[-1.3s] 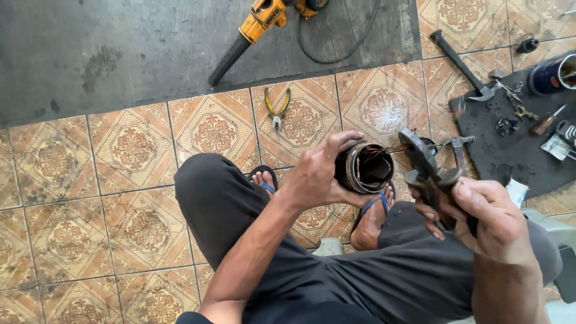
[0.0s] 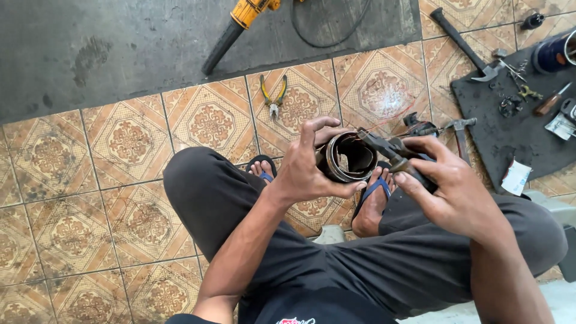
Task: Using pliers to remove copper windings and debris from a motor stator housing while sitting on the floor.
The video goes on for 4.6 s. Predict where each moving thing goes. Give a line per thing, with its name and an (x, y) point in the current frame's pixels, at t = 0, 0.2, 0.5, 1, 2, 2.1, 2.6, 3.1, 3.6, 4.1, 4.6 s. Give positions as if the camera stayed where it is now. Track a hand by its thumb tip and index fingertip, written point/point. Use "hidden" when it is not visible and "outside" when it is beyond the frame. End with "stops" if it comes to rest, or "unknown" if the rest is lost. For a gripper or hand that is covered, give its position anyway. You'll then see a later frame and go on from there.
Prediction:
black cylindrical motor stator housing: (347, 157) (346, 157) (352, 160) (340, 141) (340, 143) (338, 143) (341, 143) (344, 144) (344, 144) (335, 146) (337, 148)
large dark rusty pliers: (396, 157) (395, 166) (389, 174) (415, 156) (368, 155) (367, 157) (366, 156) (368, 154) (378, 156) (382, 157) (383, 158)
left hand: (360, 185)/(334, 123) (360, 183)/(336, 120) (360, 183)/(338, 124) (351, 164)/(333, 111) (363, 161)/(326, 113) (364, 163)/(325, 112) (362, 162)/(330, 113) (363, 163)/(334, 115) (365, 162)/(330, 116) (356, 163)/(317, 129) (355, 162)/(321, 129)
right hand: (402, 181)/(400, 176) (405, 190)/(405, 193) (408, 187)/(404, 208) (439, 167)/(413, 165) (368, 172)/(373, 172) (369, 174)/(369, 173) (363, 172)/(369, 168) (364, 170)/(374, 171) (389, 161)/(392, 197) (395, 165)/(403, 201) (400, 159)/(399, 195)

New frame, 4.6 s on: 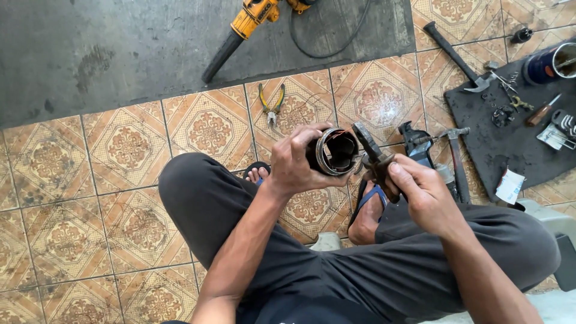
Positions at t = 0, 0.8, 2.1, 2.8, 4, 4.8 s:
black cylindrical motor stator housing: (334, 152) (330, 147) (341, 150) (334, 150) (335, 147) (320, 136)
large dark rusty pliers: (379, 163) (398, 162) (383, 161) (386, 172) (403, 169) (375, 174)
left hand: (352, 167)/(318, 133) (348, 166)/(310, 124) (356, 165)/(328, 133) (352, 165)/(322, 132) (352, 162)/(335, 119) (343, 153)/(327, 130)
right hand: (395, 164)/(395, 199) (422, 163)/(400, 177) (396, 166)/(378, 178) (407, 177)/(402, 198) (429, 170)/(405, 180) (393, 195)/(378, 200)

